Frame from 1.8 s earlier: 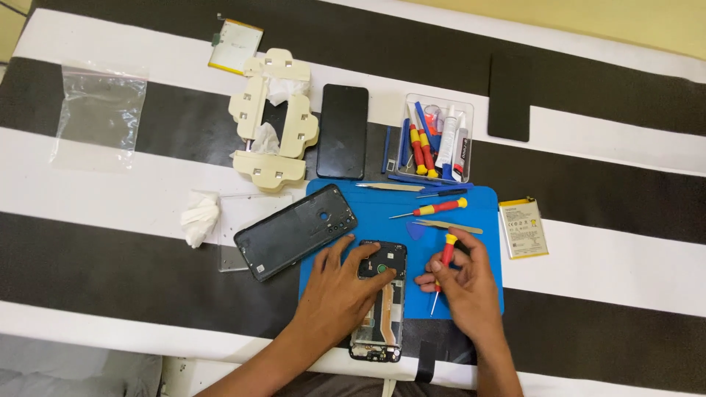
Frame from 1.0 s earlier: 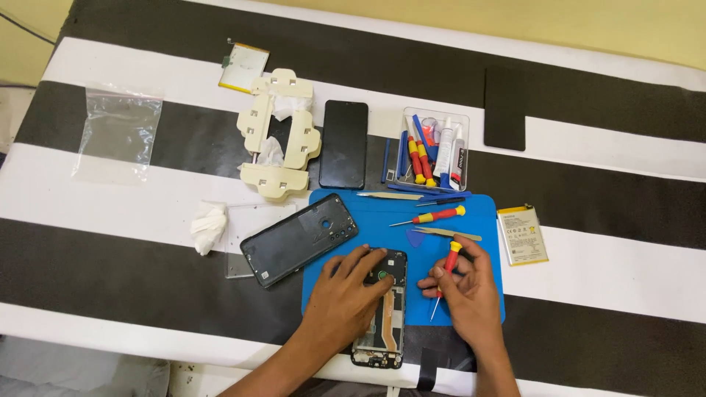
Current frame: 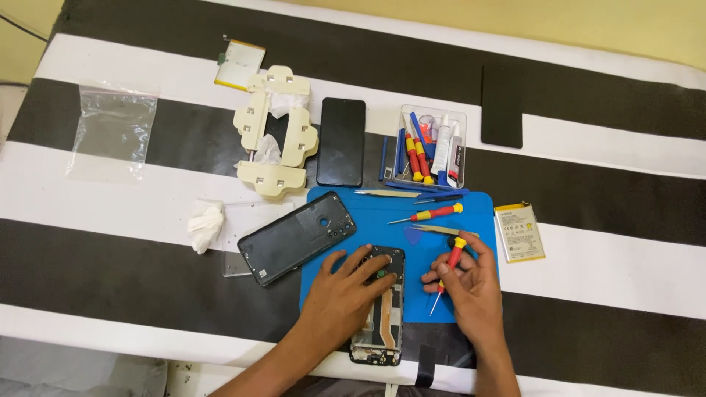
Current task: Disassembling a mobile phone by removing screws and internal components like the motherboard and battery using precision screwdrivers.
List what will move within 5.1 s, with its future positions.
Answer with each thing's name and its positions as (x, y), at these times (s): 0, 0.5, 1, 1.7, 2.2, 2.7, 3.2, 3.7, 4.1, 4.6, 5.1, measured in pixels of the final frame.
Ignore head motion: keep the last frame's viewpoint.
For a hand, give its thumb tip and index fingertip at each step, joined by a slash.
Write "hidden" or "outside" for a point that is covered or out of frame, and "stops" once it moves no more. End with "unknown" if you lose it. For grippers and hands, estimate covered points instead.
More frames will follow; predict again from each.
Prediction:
red and yellow screwdriver: (448, 270) (458, 267) (456, 268) (455, 269) (452, 267) (452, 268) (452, 269) (451, 269) (463, 268) (464, 286) (455, 292)
black plastic motherboard cover: (385, 262) (384, 264) (385, 264) (386, 254) (386, 253) (386, 255) (384, 262) (384, 264) (368, 241) (387, 234) (381, 225)
left hand: (368, 291)/(394, 279) (387, 284)/(400, 264) (384, 282)/(390, 249) (385, 254)/(390, 247) (381, 258)/(390, 245) (383, 262)/(390, 244) (382, 280)/(390, 247) (380, 284)/(392, 247) (366, 262)/(368, 219) (385, 251)/(387, 216) (308, 341)/(318, 321)
right hand: (440, 266)/(457, 232) (452, 264)/(473, 231) (450, 264)/(470, 231) (451, 265)/(471, 232) (447, 264)/(468, 231) (446, 265)/(469, 231) (446, 266)/(467, 231) (446, 266)/(468, 232) (455, 270)/(482, 235) (456, 285)/(483, 250) (443, 291)/(464, 253)

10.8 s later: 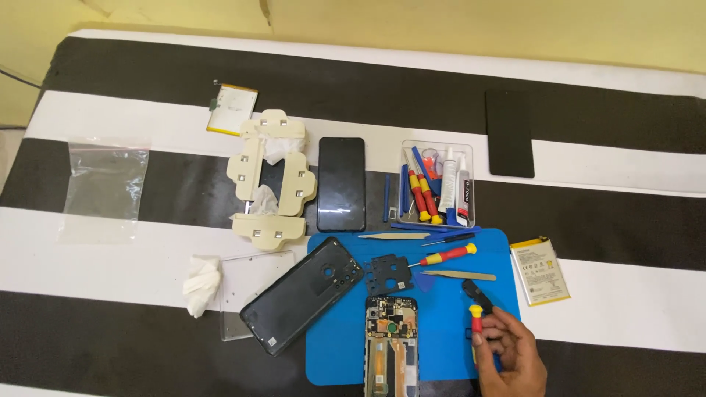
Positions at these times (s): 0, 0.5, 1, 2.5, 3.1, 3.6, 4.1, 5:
red and yellow screwdriver: (477, 340) (484, 342) (500, 355) (488, 350) (479, 345) (479, 331) (477, 335) (490, 328)
right hand: (473, 336)/(499, 307) (489, 336)/(523, 301) (505, 341)/(528, 323) (494, 336)/(517, 298) (486, 329)/(497, 302) (485, 321)/(506, 296) (484, 329)/(507, 300) (498, 323)/(522, 303)

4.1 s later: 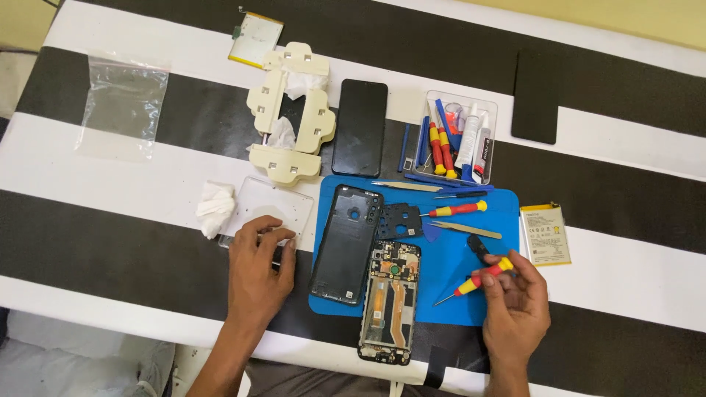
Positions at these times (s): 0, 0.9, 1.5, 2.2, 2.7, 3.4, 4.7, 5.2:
red and yellow screwdriver: (478, 280) (489, 278) (466, 271) stops
white phone battery with yellow edges: (545, 235) (545, 235) (545, 235) (553, 240) (461, 309) (394, 326) (389, 314) (390, 316)
left hand: (290, 242)/(291, 235) (290, 239)/(294, 234) (287, 238)/(291, 231) (285, 239)/(287, 230) (304, 279)/(311, 266) (371, 335)/(377, 315) (378, 338)/(381, 311) (384, 344)/(381, 299)
right hand: (485, 277)/(511, 252) (498, 274)/(525, 257) (504, 275)/(519, 259) (540, 252)/(574, 237) (471, 334)/(475, 312) (404, 348)/(421, 317) (393, 351)/(419, 302) (395, 350)/(421, 303)

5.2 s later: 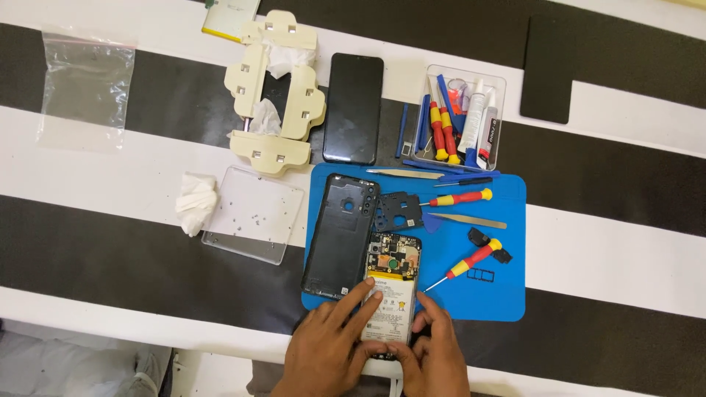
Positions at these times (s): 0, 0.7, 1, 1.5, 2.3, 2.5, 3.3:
white phone battery with yellow edges: (388, 310) (387, 307) (387, 304) (387, 293) stops
left hand: (382, 340)/(378, 294) (378, 345)/(373, 293) (374, 335)/(373, 291) (370, 329)/(372, 284) (369, 331)/(373, 315) (369, 331)/(377, 308) (370, 323)/(383, 297)
right hand: (393, 343)/(421, 294) (393, 344)/(419, 287) (391, 349)/(405, 299) (392, 344)/(392, 302) (393, 339)/(391, 300) (396, 341)/(390, 303) (402, 335)/(394, 309)

